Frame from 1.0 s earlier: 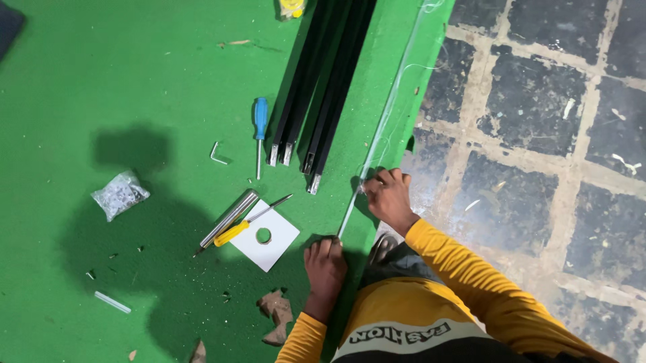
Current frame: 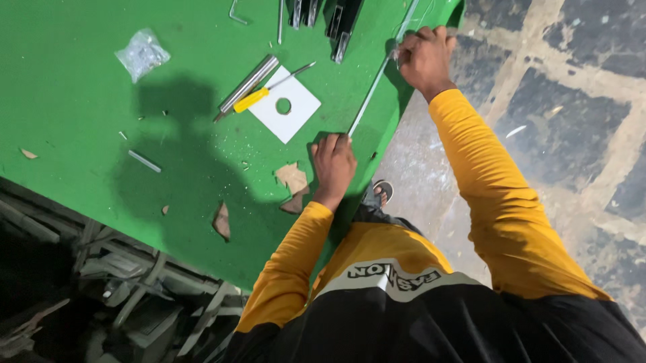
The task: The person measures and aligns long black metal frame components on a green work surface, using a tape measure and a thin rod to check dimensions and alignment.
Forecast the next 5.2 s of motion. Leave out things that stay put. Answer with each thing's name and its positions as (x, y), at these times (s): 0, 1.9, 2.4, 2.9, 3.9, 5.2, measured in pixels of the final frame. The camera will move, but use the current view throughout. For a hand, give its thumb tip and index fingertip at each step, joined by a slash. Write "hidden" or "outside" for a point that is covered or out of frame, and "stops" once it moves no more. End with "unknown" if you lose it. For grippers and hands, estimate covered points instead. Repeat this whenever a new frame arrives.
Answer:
long thin translucent strip: (384, 67) (384, 67) (384, 67) (384, 67) (384, 67) outside
small white-handled cutter blade: (396, 53) (340, 172) (479, 186) (488, 281) (494, 126) hidden
right hand: (408, 56)/(402, 54) (348, 172)/(345, 169) (483, 193)/(485, 188) (489, 268)/(495, 282) (513, 111)/(505, 111) outside

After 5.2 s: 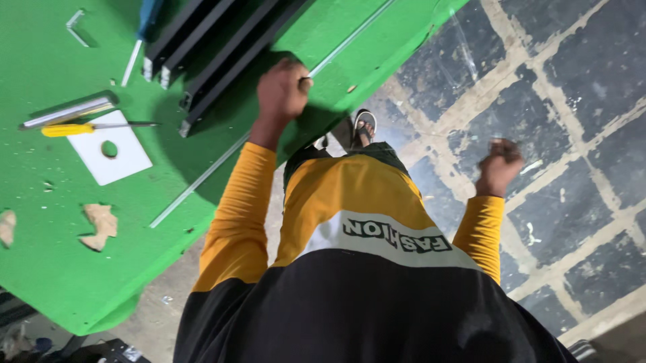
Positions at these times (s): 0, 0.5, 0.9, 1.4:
long thin translucent strip: (312, 74) (318, 65) (283, 143) (367, 132)
small white-handled cutter blade: hidden (564, 102) (505, 70) (469, 37)
left hand: (309, 81)/(305, 77) (312, 76)/(309, 71) (322, 105)/(323, 99) (357, 146)/(356, 143)
right hand: (499, 145)/(498, 140) (558, 100)/(558, 95) (491, 59)/(477, 60) (468, 16)/(452, 16)

